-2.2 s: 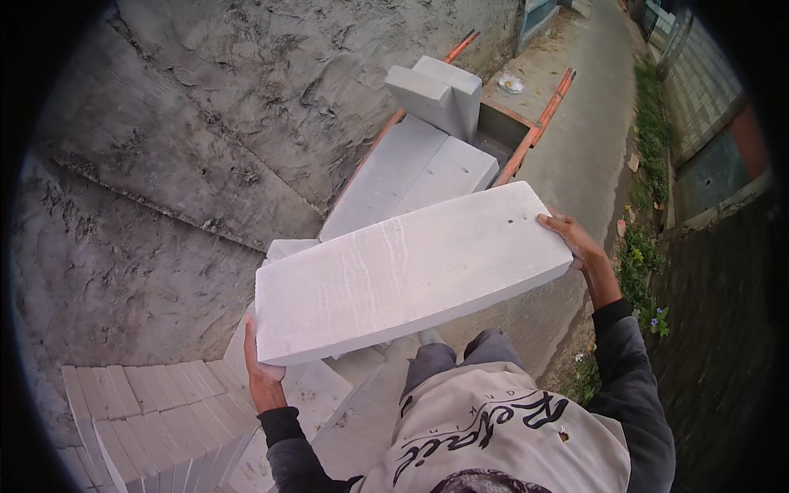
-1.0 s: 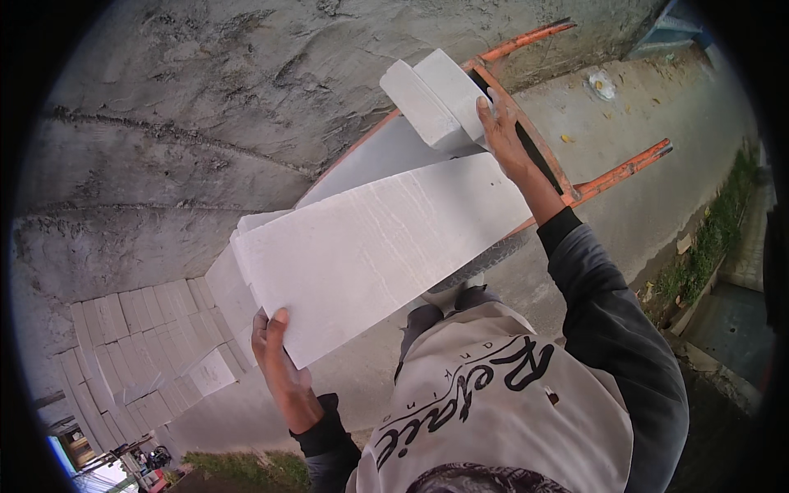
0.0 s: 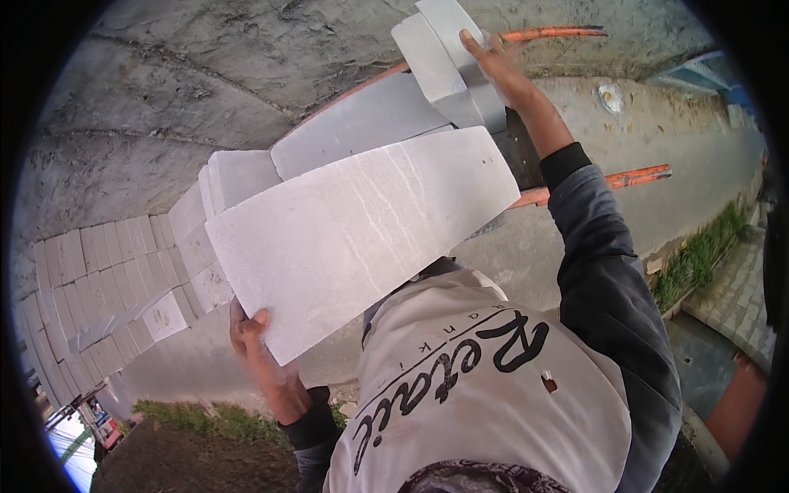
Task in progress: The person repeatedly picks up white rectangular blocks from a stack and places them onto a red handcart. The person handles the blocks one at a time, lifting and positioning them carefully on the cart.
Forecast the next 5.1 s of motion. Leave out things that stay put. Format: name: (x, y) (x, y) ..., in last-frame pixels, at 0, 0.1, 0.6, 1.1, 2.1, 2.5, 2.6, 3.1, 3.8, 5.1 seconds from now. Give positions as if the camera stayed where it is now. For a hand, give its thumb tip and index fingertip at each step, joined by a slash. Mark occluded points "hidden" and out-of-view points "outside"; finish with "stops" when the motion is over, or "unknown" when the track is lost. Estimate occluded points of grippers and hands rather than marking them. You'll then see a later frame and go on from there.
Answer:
white rectangular block with wavy streaks: (367, 234) (371, 234) (380, 225) (460, 158) (459, 150) (455, 141) (458, 140) (481, 142) (433, 149) (433, 149)
left hand: (258, 312)/(250, 278) (267, 320)/(261, 290) (300, 300)/(289, 273) (478, 180)/(406, 158) (462, 144)/(410, 134) (461, 133)/(417, 118) (458, 135)/(413, 120) (463, 136)/(406, 118) (345, 267)/(338, 260) (306, 376)/(315, 373)
right hand: (461, 39)/(481, 35) (460, 41)/(481, 37) (465, 41)/(488, 39) (512, 65)/(507, 69) (521, 136)/(524, 125) (491, 133)/(510, 109) (486, 140)/(505, 115) (469, 163)/(485, 141) (501, 142)/(526, 122) (157, 264)/(160, 250)

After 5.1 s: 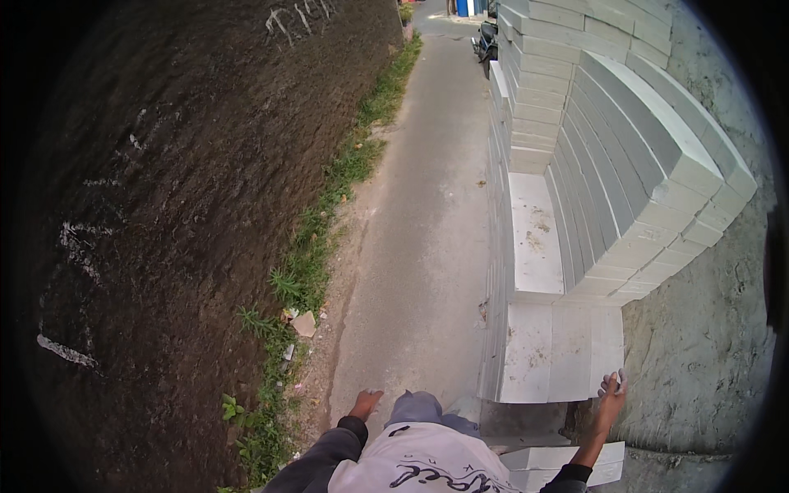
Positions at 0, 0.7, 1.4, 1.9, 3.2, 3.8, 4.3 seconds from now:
white rectangular block: (648, 126) (648, 126) (642, 131) (646, 136) (643, 177) (653, 198) (631, 218)
left hand: (379, 393)/(376, 398) (422, 315)/(415, 319) (522, 215)/(520, 221) (643, 104)/(638, 127) (580, 62)/(576, 85) (588, 51)/(593, 60) (584, 38)/(589, 51)
right hand: (614, 372)/(618, 366) (733, 188)/(741, 187) (687, 169)/(699, 205) (679, 180)/(682, 220) (716, 221)/(711, 253) (722, 231)/(712, 253) (684, 327)/(676, 338)

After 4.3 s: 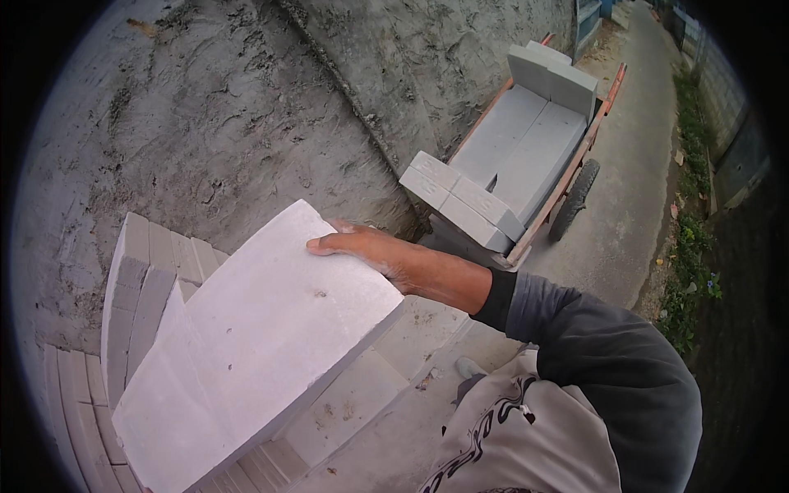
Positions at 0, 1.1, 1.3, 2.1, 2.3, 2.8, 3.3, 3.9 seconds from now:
white rectangular block: (253, 348) (596, 133) (587, 100) (566, 69) (572, 69) (569, 74) (574, 67) (570, 64)
left hand: (141, 476)/(148, 465) (449, 94)/(446, 103) (460, 66)/(455, 75) (514, 21)/(491, 37) (560, 13)/(539, 27) (618, 27)/(605, 19) (619, 35)/(600, 28) (565, 39)/(548, 37)
right hand: (310, 247)/(314, 237) (672, 151)/(660, 159) (661, 120)/(651, 129) (596, 74)/(588, 86) (585, 79)/(582, 93) (558, 97)/(554, 108) (573, 95)/(571, 100) (578, 75)/(572, 79)

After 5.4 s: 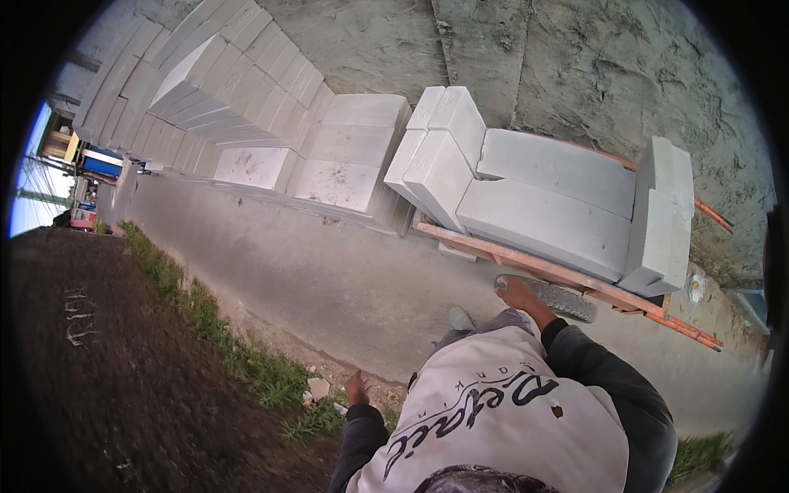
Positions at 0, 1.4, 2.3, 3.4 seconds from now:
left hand: (360, 367)/(361, 369) (311, 313)/(315, 317) (289, 283)/(294, 288) (256, 215)/(260, 216)
right hand: (495, 290)/(499, 279) (341, 208)/(349, 207) (227, 69)/(237, 58) (205, 66)/(225, 39)

